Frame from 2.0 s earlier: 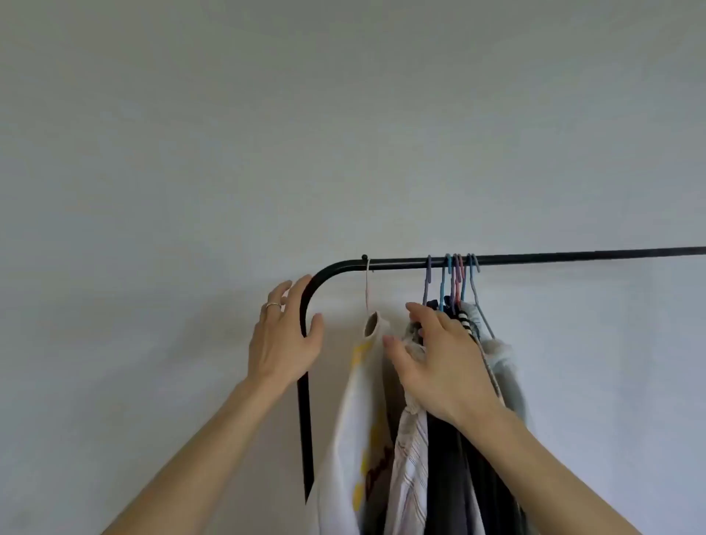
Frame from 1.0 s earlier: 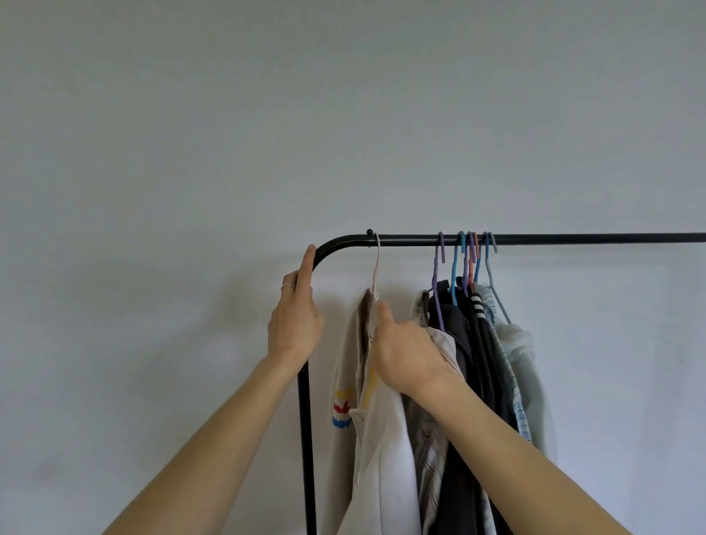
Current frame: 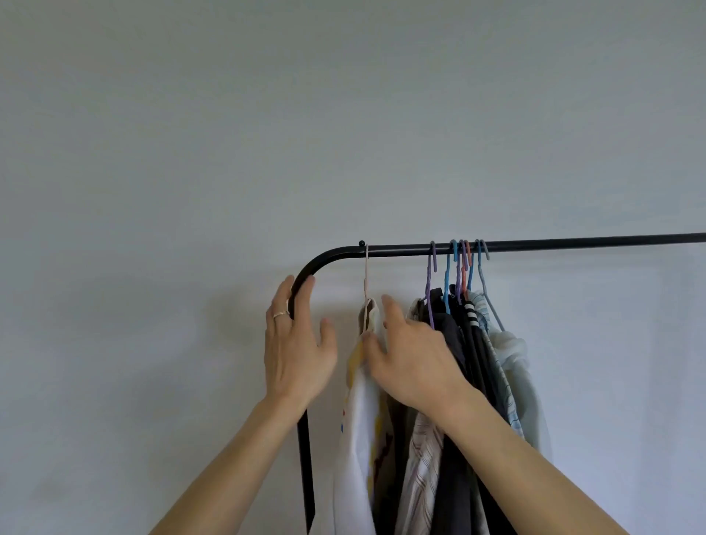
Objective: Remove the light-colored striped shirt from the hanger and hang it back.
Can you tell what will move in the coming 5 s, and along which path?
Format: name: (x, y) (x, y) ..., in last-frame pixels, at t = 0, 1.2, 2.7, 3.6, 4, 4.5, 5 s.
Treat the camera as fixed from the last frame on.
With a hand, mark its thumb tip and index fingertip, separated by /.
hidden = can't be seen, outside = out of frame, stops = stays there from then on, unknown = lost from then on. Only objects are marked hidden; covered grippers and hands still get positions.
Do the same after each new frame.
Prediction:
light striped shirt on purple hanger: (422, 458) (454, 460) (513, 489) outside outside outside hidden
white sweatshirt with colorful lettering: (364, 430) (395, 482) (423, 500) outside outside outside outside
left hand: (323, 318)/(309, 274) (386, 381)/(380, 327) (396, 393)/(376, 330) (420, 478)/(383, 399) outside/(416, 443) outside outside
right hand: (368, 326)/(380, 293) (442, 366)/(449, 361) (517, 371)/(519, 390) outside outside outside unknown

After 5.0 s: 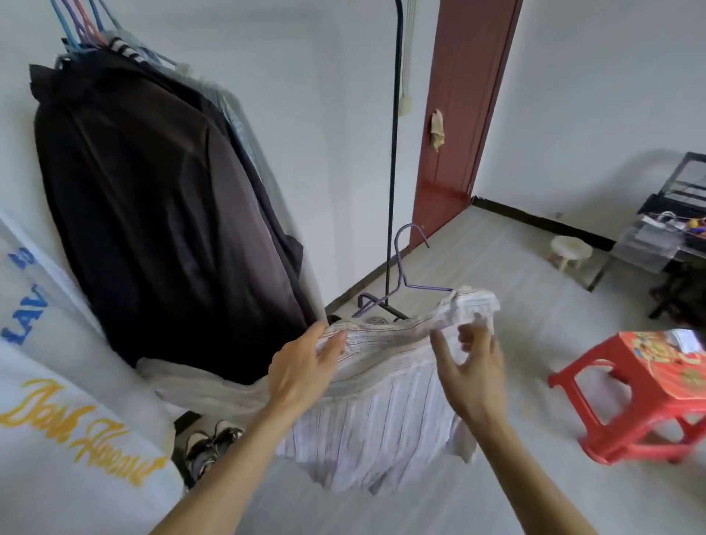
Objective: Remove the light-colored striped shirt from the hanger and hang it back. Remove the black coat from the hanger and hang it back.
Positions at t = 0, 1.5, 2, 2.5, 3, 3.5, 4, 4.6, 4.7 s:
light striped shirt on purple hanger: (375, 403) (364, 460) (208, 388) outside (29, 202) (1, 231) (25, 233) (41, 229) (41, 229)
white sweatshirt with colorful lettering: (66, 397) (66, 397) (66, 397) outside outside outside outside outside outside
left hand: (345, 328)/(328, 343) (309, 367)/(305, 378) (60, 261)/(68, 218) outside outside outside outside outside outside
right hand: (433, 333)/(456, 331) (400, 411)/(397, 408) (188, 288)/(175, 278) outside outside/(12, 127) outside (8, 151)/(7, 145) (12, 95)/(52, 73) (65, 86)/(88, 59)

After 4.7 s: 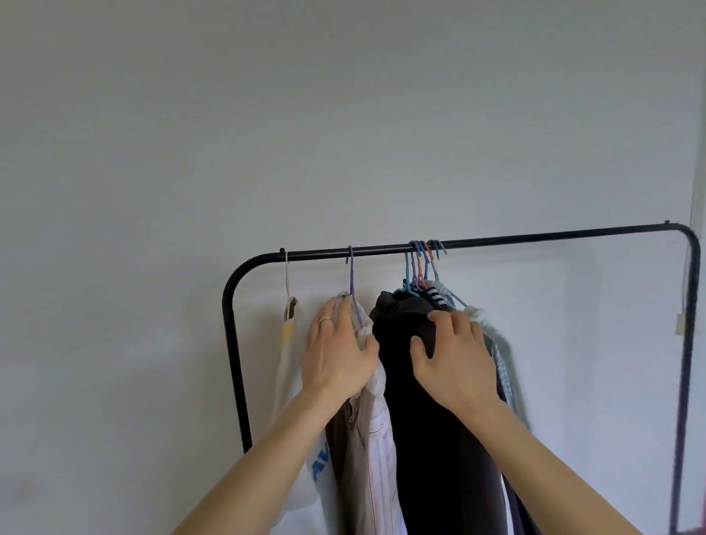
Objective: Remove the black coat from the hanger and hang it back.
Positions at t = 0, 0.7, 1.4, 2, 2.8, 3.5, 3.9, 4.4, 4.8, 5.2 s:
light striped shirt on purple hanger: (366, 436) (376, 401) (400, 404) (394, 400) (409, 474) outside stops
black coat on blue hanger: (430, 430) (436, 384) (464, 377) (458, 408) (484, 508) outside outside outside outside outside
left hand: (368, 330)/(346, 293) (372, 334)/(360, 311) (378, 336)/(372, 312) (377, 348)/(363, 309) (393, 389)/(355, 341) (512, 472)/(505, 406) outside outside outside outside
right hand: (417, 337)/(432, 318) (429, 325)/(431, 326) (461, 291)/(457, 285) (447, 343)/(449, 344) (471, 421)/(475, 423) outside outside outside outside outside

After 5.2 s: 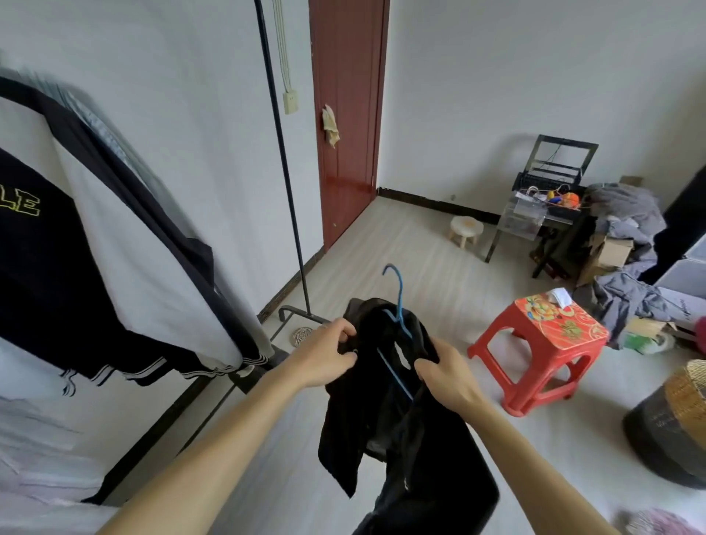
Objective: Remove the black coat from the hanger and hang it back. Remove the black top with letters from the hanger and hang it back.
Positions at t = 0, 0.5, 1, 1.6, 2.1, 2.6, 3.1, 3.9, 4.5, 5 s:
light striped shirt on purple hanger: (39, 463) (39, 463) (39, 463) (39, 463) outside outside outside outside outside outside
black coat on blue hanger: (403, 430) (406, 410) (302, 452) (126, 435) outside outside outside outside outside outside
black and white lettered top on purple hanger: (83, 243) (83, 243) (83, 243) (83, 243) (83, 243) (83, 243) (83, 243) (83, 243) (83, 243) outside
left hand: (356, 355)/(354, 331) (338, 362)/(332, 356) (208, 393)/(201, 368) outside outside outside outside outside outside outside
right hand: (424, 368)/(420, 367) (409, 371)/(392, 362) (271, 385)/(299, 393) (14, 338)/(71, 352) outside outside outside outside outside outside

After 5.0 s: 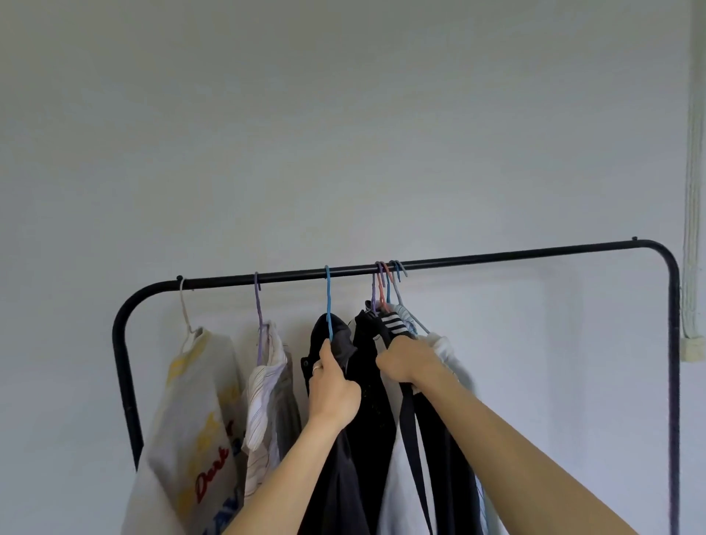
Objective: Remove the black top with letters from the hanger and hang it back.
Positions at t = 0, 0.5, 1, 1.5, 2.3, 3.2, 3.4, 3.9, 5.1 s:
black coat on blue hanger: (340, 458) (339, 460) (352, 448) (350, 463) outside outside stops
black and white lettered top on purple hanger: (395, 425) (419, 419) (461, 403) (467, 440) outside outside hidden hidden hidden
left hand: (343, 386)/(325, 336) (340, 380)/(327, 334) (341, 383)/(331, 334) (347, 387)/(333, 338) (367, 457)/(350, 389) outside outside outside outside
right hand: (389, 359)/(392, 369) (427, 337)/(422, 343) (437, 301)/(436, 309) (454, 353)/(456, 363) (478, 459)/(498, 485) outside outside outside unknown

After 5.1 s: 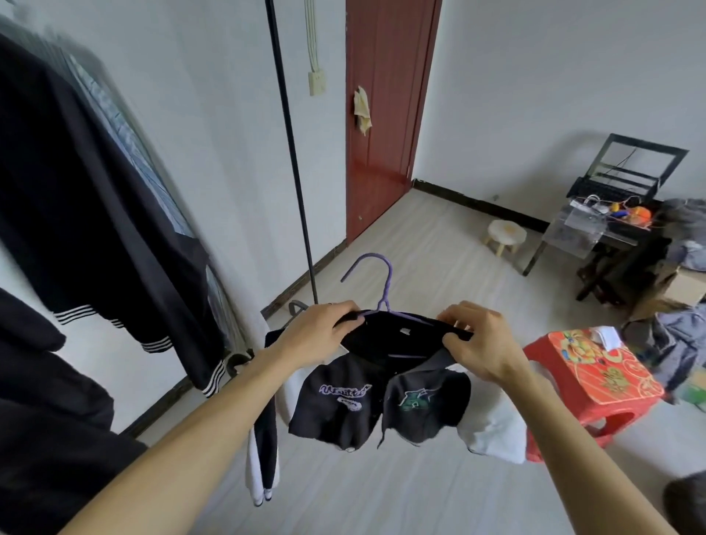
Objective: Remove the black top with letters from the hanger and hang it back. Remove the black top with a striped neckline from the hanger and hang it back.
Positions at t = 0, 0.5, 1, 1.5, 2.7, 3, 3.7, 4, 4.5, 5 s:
black coat on blue hanger: (50, 419) (50, 419) (50, 419) (50, 419) outside outside outside outside stops
black and white lettered top on purple hanger: (381, 392) (335, 409) (252, 411) (15, 322) outside outside outside outside outside outside
left hand: (360, 315)/(360, 320) (295, 345)/(298, 345) (77, 341)/(80, 306) outside outside outside outside outside outside outside
right hand: (451, 338)/(437, 331) (380, 349)/(398, 357) (243, 327)/(266, 343) (8, 188)/(14, 197) outside outside outside outside outside outside

